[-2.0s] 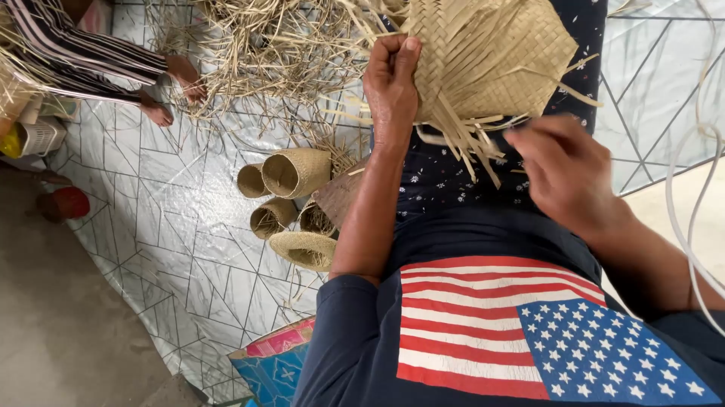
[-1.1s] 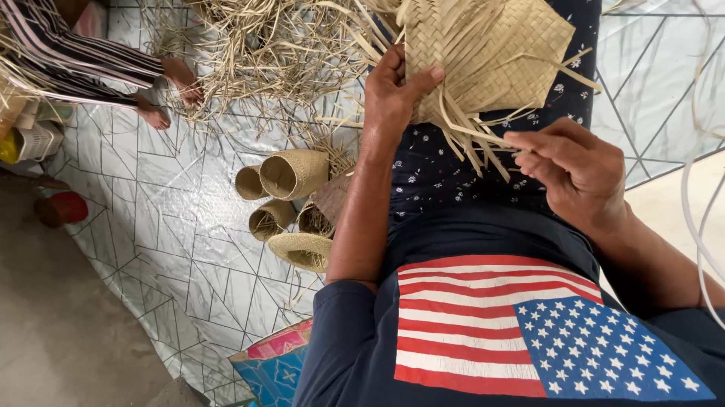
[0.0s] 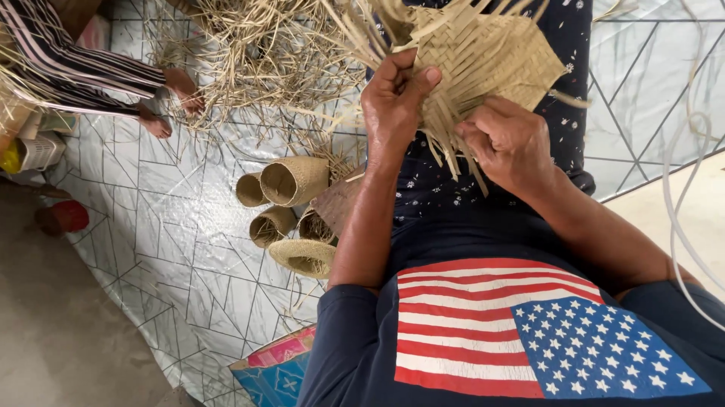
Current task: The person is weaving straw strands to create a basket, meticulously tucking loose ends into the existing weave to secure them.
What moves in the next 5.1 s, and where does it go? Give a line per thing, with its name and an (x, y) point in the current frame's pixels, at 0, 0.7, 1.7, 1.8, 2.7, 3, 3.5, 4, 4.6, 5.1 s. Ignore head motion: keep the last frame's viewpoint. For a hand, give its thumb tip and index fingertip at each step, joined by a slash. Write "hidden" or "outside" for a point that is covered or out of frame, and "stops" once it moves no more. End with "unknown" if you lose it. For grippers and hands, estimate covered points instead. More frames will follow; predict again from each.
partly woven straw basket with loose strands: (481, 66) (472, 56) (426, 60) (419, 55) (402, 91) (398, 151) (388, 156) (378, 102) (389, 103) (389, 97)
left hand: (432, 73)/(420, 55) (438, 63)/(424, 45) (384, 106)/(369, 63) (376, 107)/(359, 66) (347, 102)/(344, 96) (350, 164)/(349, 160) (344, 180)/(351, 177) (331, 117)/(318, 109) (359, 126)/(336, 114) (343, 117)/(343, 108)
right hand: (463, 126)/(472, 133) (442, 110)/(465, 116) (418, 116)/(422, 101) (411, 112)/(415, 103) (390, 166)/(401, 159) (392, 217)/(393, 208) (382, 218)/(389, 212) (370, 171)/(367, 139) (368, 128)/(364, 123) (371, 131)/(357, 115)

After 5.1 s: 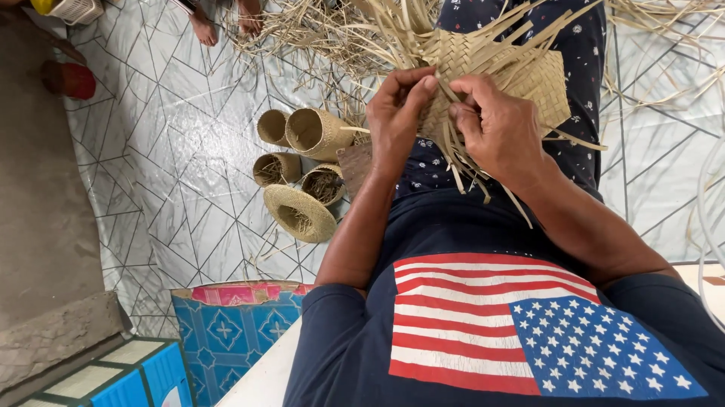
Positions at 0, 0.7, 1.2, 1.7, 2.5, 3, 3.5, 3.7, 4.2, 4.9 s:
partly woven straw basket with loose strands: (489, 81) (489, 82) (494, 81) (495, 80) (488, 62) (495, 62) (492, 66) (490, 68) (497, 73) (503, 74)
left hand: (429, 85)/(430, 76) (431, 57)/(431, 74) (434, 76)/(437, 58) (427, 71)/(429, 55) (419, 68)/(420, 50) (426, 69)/(427, 51) (419, 69)/(420, 54) (422, 69)/(426, 55) (436, 76)/(436, 57) (438, 85)/(433, 64)
right hand: (457, 107)/(456, 84) (469, 155)/(466, 135) (458, 194)/(448, 172) (475, 225)/(441, 201) (567, 213)/(544, 196) (499, 128)/(490, 103) (491, 139)/(476, 115) (494, 137)/(475, 111) (495, 136)/(481, 105) (485, 134)/(476, 104)

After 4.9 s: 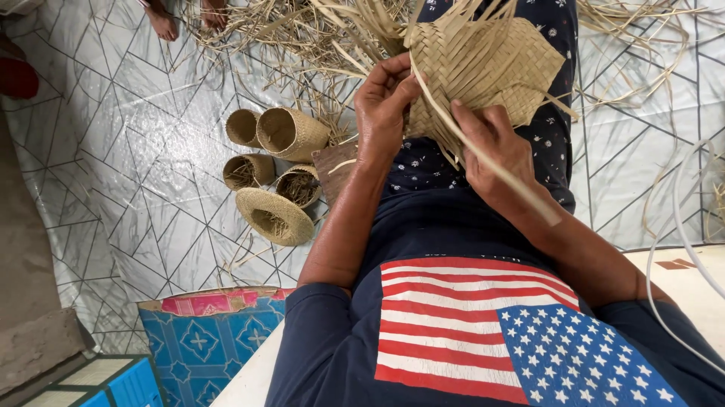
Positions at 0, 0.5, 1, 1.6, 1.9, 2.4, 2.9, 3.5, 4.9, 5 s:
left hand: (418, 83)/(413, 61) (419, 81)/(413, 64) (423, 87)/(418, 68) (405, 70)/(404, 86) (407, 77)/(411, 85) (400, 87)/(401, 94) (379, 127)/(379, 115) (437, 231)/(439, 229) (399, 101)/(392, 103) (400, 101)/(393, 102)
right hand: (467, 131)/(456, 100) (460, 115)/(448, 94) (460, 104)/(449, 88) (467, 122)/(460, 109) (464, 120)/(465, 111) (457, 114)/(452, 116) (468, 110)/(469, 102) (457, 111)/(461, 101) (454, 112)/(452, 103) (455, 113)/(453, 104)

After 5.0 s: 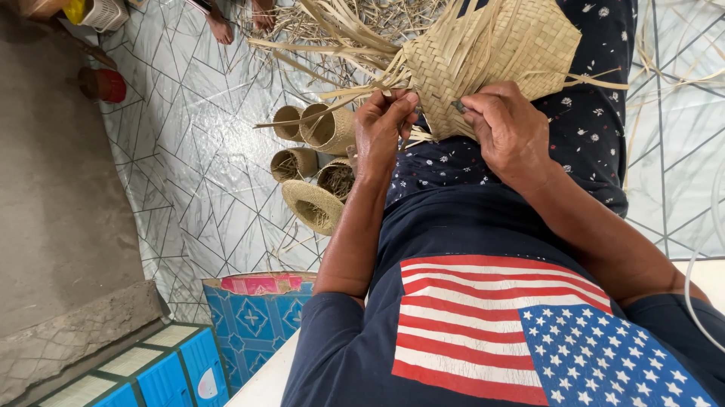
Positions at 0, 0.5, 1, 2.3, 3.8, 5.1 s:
partly woven straw basket with loose strands: (489, 60) (490, 61) (491, 61) (492, 64) (504, 56) (498, 59)
thin metal weaving tool with lilac handle: (460, 106) (460, 106) (461, 105) (459, 113) (470, 103) (461, 127)
left hand: (412, 95)/(406, 96) (409, 95)/(404, 98) (411, 94)/(405, 95) (419, 100)/(409, 94) (441, 109)/(423, 87) (427, 82)/(423, 67)
right hand: (465, 107)/(463, 97) (465, 106)/(461, 98) (466, 106)/(462, 98) (465, 112)/(459, 106) (476, 106)/(468, 92) (463, 141)/(461, 118)

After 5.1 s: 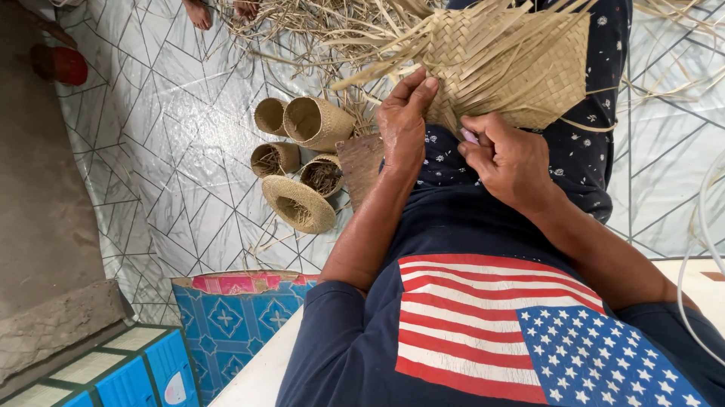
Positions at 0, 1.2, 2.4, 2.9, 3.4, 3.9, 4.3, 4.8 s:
partly woven straw basket with loose strands: (504, 68) (500, 70) (501, 63) (500, 67) (474, 49) (499, 54) (511, 66) (515, 64)
thin metal weaving tool with lilac handle: (466, 132) (469, 134) (471, 126) (486, 148) (499, 168) (547, 189) (536, 197) hidden
left hand: (430, 85)/(426, 71) (439, 94)/(425, 84) (365, 96)/(356, 97) (435, 93)/(419, 77) (402, 63)/(390, 44) (433, 52)/(428, 37) (451, 48)/(450, 49) (482, 54)/(461, 52)
right hand: (465, 147)/(466, 124) (465, 142)/(463, 114) (472, 131)/(466, 109) (468, 137)/(455, 110) (512, 188)/(504, 167) (560, 204)/(553, 187) (541, 193)/(544, 180) (491, 284)/(447, 296)

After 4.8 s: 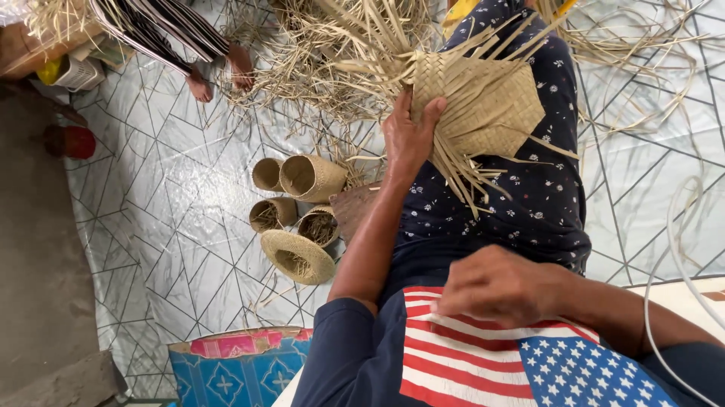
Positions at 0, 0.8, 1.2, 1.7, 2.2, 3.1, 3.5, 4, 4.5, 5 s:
thin metal weaving tool with lilac handle: hidden hidden hidden hidden (479, 162) (467, 146) hidden hidden hidden hidden
left hand: (445, 99)/(428, 98) (441, 128)/(428, 101) (425, 107)/(419, 102) (420, 118)/(413, 106) (419, 125)/(415, 110) (419, 116)/(418, 107) (416, 113)/(415, 104) (428, 120)/(422, 107) (417, 115)/(414, 110) (418, 118)/(417, 127)
right hand: (468, 300)/(431, 316) (474, 115)/(488, 126) (443, 161)/(455, 166) (450, 176)/(432, 150) (475, 170)/(467, 140) (492, 171)/(472, 145) (484, 161)/(464, 139) (489, 168)/(465, 143) (464, 159)/(449, 136) (471, 162)/(454, 134)

